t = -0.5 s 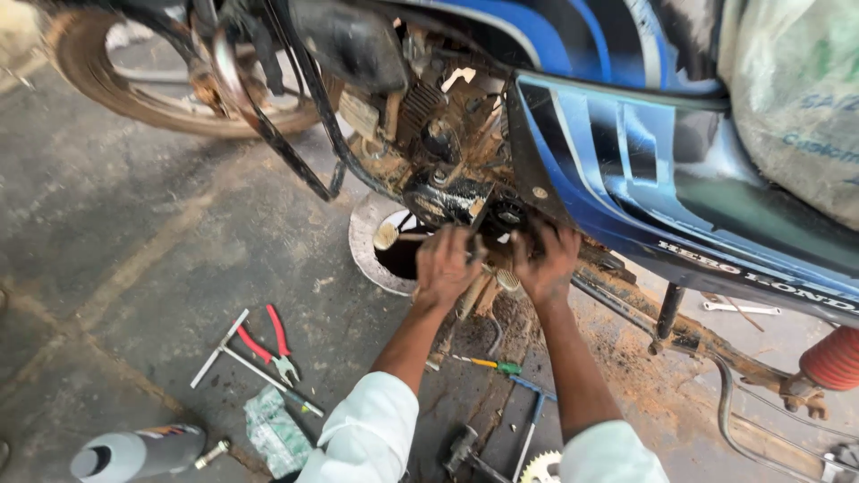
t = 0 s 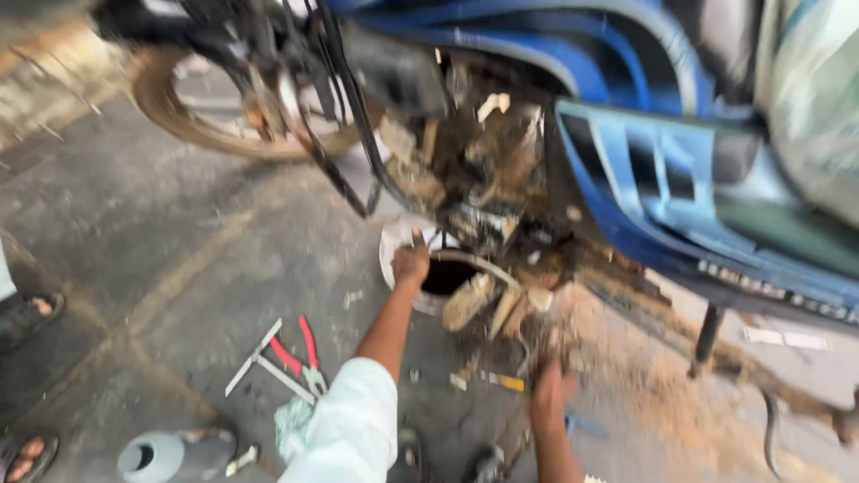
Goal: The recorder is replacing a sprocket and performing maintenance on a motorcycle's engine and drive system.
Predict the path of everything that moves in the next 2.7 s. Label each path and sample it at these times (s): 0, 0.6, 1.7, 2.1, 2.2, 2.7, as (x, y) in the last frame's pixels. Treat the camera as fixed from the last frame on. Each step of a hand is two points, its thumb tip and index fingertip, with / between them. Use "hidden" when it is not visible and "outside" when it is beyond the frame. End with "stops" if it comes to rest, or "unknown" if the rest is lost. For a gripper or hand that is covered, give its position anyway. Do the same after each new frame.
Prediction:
metal gear shift lever: (476, 262) (481, 260) (507, 269) stops
left hand: (416, 230)/(413, 254) (422, 238)/(396, 232) unknown
right hand: (550, 339)/(544, 349) (532, 333)/(535, 346) (581, 453)/(582, 415) (628, 430)/(629, 398) (629, 435)/(633, 403) (653, 477)/(661, 442)

